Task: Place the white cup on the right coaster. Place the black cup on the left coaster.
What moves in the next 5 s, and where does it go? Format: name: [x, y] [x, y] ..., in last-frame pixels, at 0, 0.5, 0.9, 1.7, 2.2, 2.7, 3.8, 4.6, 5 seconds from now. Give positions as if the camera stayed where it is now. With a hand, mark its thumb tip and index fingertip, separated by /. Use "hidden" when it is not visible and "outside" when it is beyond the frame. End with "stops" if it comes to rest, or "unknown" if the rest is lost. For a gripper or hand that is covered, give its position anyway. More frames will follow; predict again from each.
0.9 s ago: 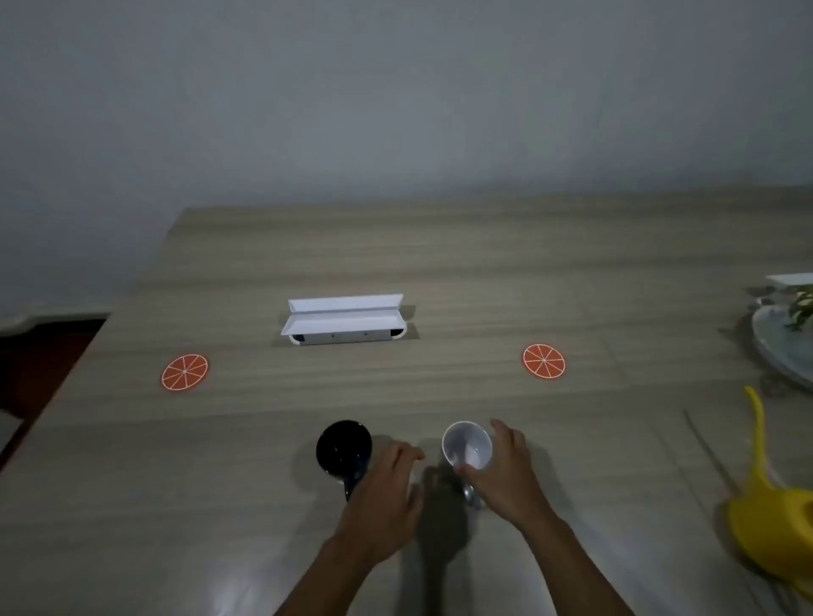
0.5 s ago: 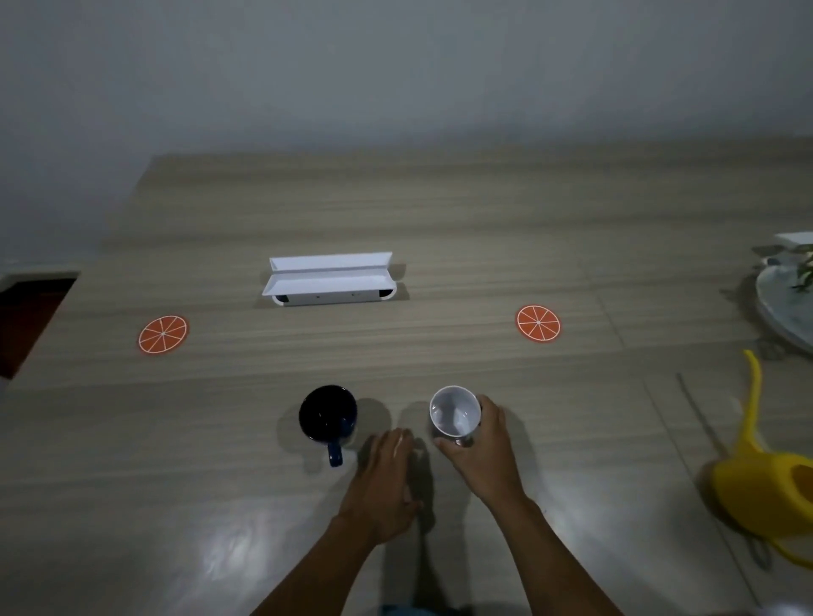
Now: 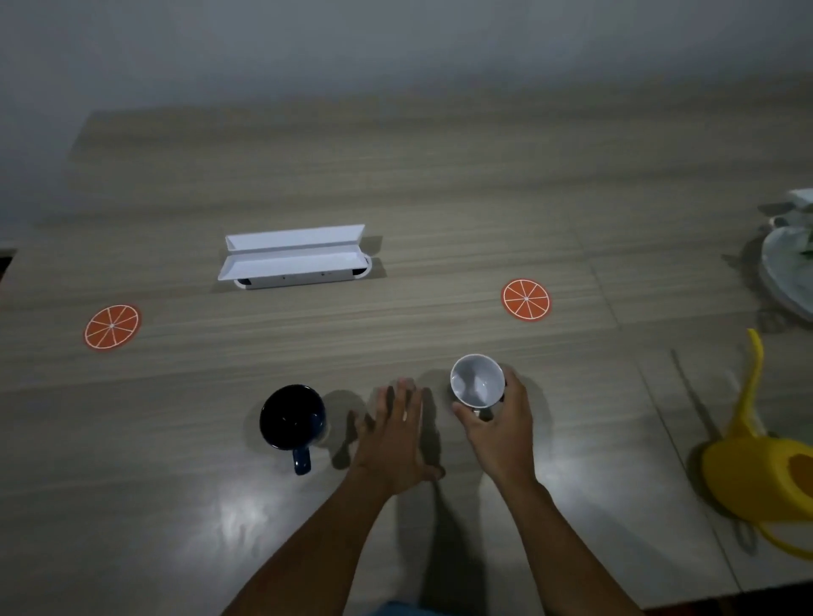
white cup: [476, 385] [539, 309] [545, 285] stops
left hand: [447, 469]/[414, 382] [471, 388]/[436, 343] [467, 389]/[435, 345] [464, 388]/[434, 344] [464, 387]/[434, 345] [465, 386]/[434, 346] [298, 520]/[274, 479] [300, 458]/[269, 397] [313, 447]/[286, 389]
right hand: [451, 406]/[492, 367] [513, 321]/[552, 300] [524, 290]/[565, 278] [521, 286]/[563, 266] [524, 289]/[563, 266] [523, 299]/[569, 278] [356, 474]/[375, 428] stops

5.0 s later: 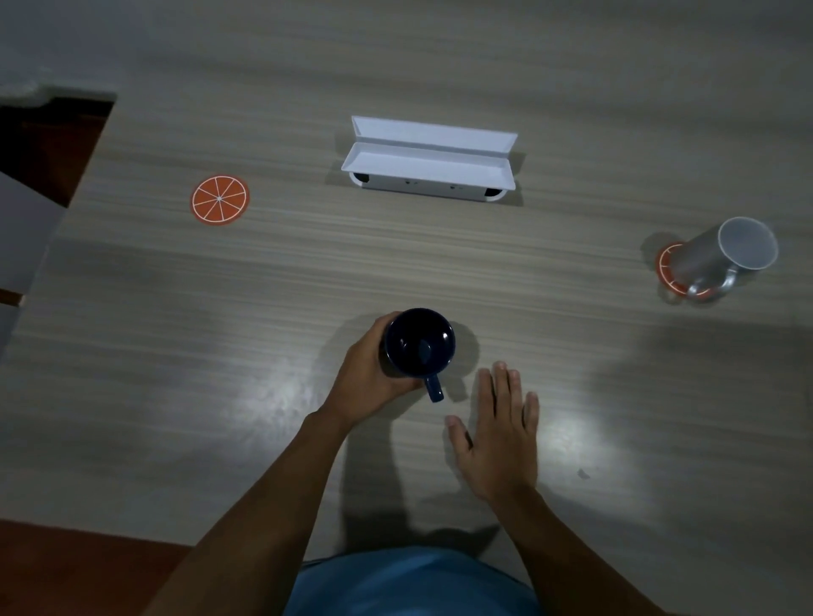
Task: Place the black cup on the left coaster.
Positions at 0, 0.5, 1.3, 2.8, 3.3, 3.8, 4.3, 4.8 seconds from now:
black cup: [418, 345] [294, 287] [202, 198] [189, 166] [186, 172] [186, 176] [188, 171] [189, 164]
left hand: [432, 382]/[415, 314] [330, 322]/[285, 272] [236, 233]/[188, 193] [249, 201]/[167, 172] [226, 206]/[155, 183] [203, 214]/[172, 206] [191, 203]/[180, 200] [191, 199]/[178, 195]
right hand: [456, 415]/[491, 372] [377, 365]/[409, 313] [336, 353]/[365, 306] [340, 351]/[365, 305] stops

